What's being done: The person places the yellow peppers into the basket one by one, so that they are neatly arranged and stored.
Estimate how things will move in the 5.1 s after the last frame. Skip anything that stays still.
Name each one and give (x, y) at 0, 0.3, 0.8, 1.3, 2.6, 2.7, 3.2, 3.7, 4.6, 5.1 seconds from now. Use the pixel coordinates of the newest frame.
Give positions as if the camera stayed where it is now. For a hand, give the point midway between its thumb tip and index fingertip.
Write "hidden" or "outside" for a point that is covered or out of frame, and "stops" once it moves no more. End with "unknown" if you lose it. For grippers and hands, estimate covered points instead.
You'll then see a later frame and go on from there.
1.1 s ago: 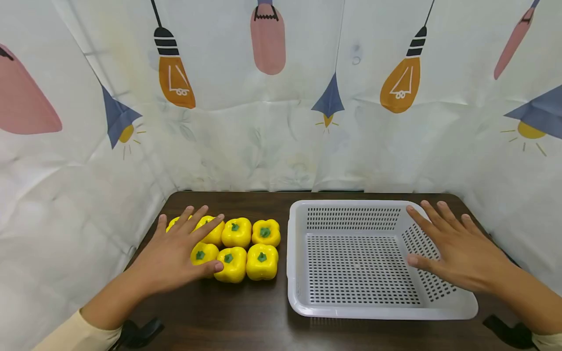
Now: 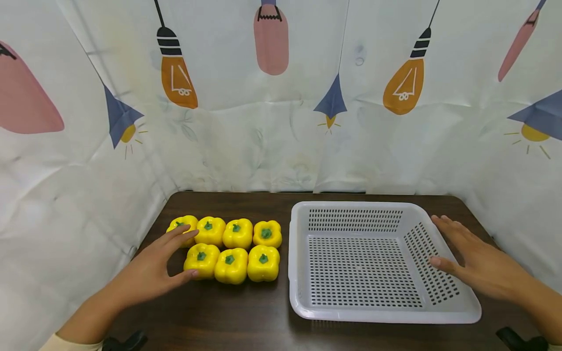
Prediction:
yellow bell pepper: (202, 261) (202, 261) (202, 261) (202, 261) (202, 261) (210, 262) (207, 264) (205, 255) (219, 235) (236, 227)
left hand: (187, 256) (184, 259) (182, 260) (182, 262) (193, 262) (193, 262) (191, 263) (186, 254) (201, 234) (216, 225)
right hand: (429, 238) (433, 242) (435, 250) (435, 251) (437, 251) stops

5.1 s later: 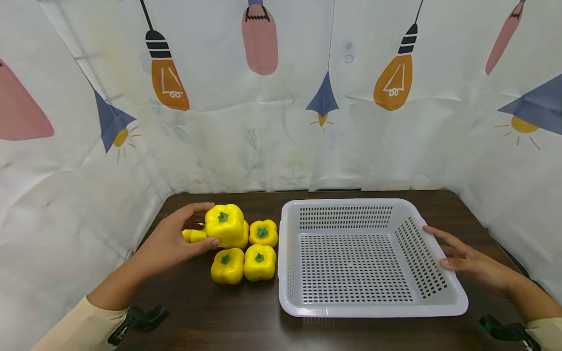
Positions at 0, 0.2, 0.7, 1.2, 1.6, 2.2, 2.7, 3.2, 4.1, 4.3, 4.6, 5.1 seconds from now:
yellow bell pepper: (225, 225) (229, 223) (246, 221) (258, 220) (268, 219) (283, 217) (294, 215) (301, 212) (319, 210) (324, 210) (331, 210) (340, 212)
left hand: (205, 224) (210, 222) (227, 221) (240, 220) (252, 217) (268, 216) (278, 214) (286, 210) (306, 209) (311, 209) (318, 209) (327, 210)

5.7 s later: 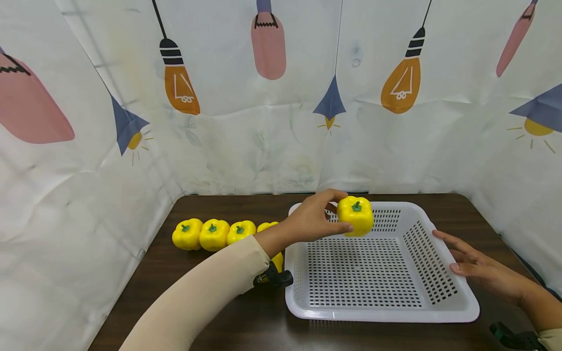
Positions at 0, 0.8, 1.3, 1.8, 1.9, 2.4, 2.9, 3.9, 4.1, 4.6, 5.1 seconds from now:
yellow bell pepper: (356, 215) (365, 220) (373, 221) (378, 223) (378, 224) (382, 225) (385, 227) (392, 230) stops
left hand: (344, 213) (354, 219) (363, 220) (368, 221) (369, 222) (373, 223) (376, 227) (383, 229) (383, 229) (384, 229) (387, 232)

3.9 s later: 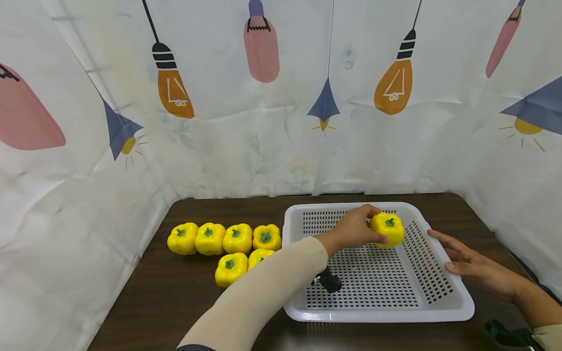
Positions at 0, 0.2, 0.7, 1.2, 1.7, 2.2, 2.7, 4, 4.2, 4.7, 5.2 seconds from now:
left hand: (378, 229) (379, 229) (379, 229) (382, 232) (383, 233) (383, 233) (382, 231) (330, 203) (317, 203) (280, 208) (252, 219)

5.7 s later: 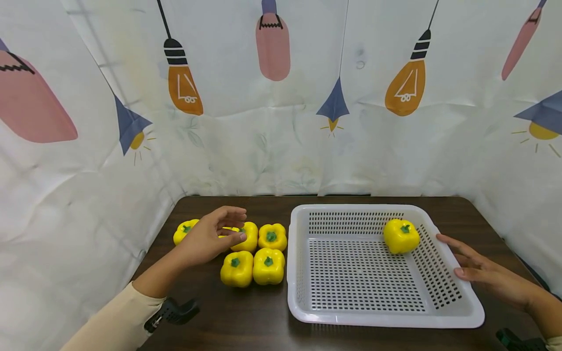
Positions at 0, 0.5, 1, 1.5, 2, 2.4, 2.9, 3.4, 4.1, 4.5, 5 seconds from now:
yellow bell pepper: (236, 269) (236, 269) (236, 269) (237, 269) (236, 269) (233, 266) (226, 251) (239, 239) (268, 234) (281, 232) (299, 232)
left hand: (236, 227) (223, 250) (219, 261) (220, 267) (219, 269) (214, 267) (206, 253) (220, 241) (248, 237) (263, 232) (282, 234)

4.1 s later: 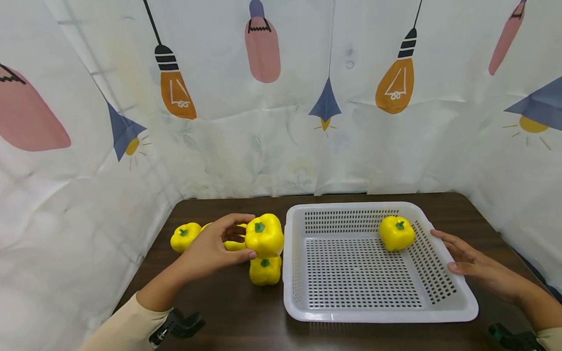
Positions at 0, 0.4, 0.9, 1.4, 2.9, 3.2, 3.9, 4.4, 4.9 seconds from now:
yellow bell pepper: (264, 236) (278, 233) (296, 232) (312, 232) (357, 225) (363, 226) (381, 233) (389, 237) (395, 237)
left hand: (245, 238) (260, 234) (279, 235) (295, 234) (341, 226) (349, 227) (368, 234) (377, 240) (383, 240)

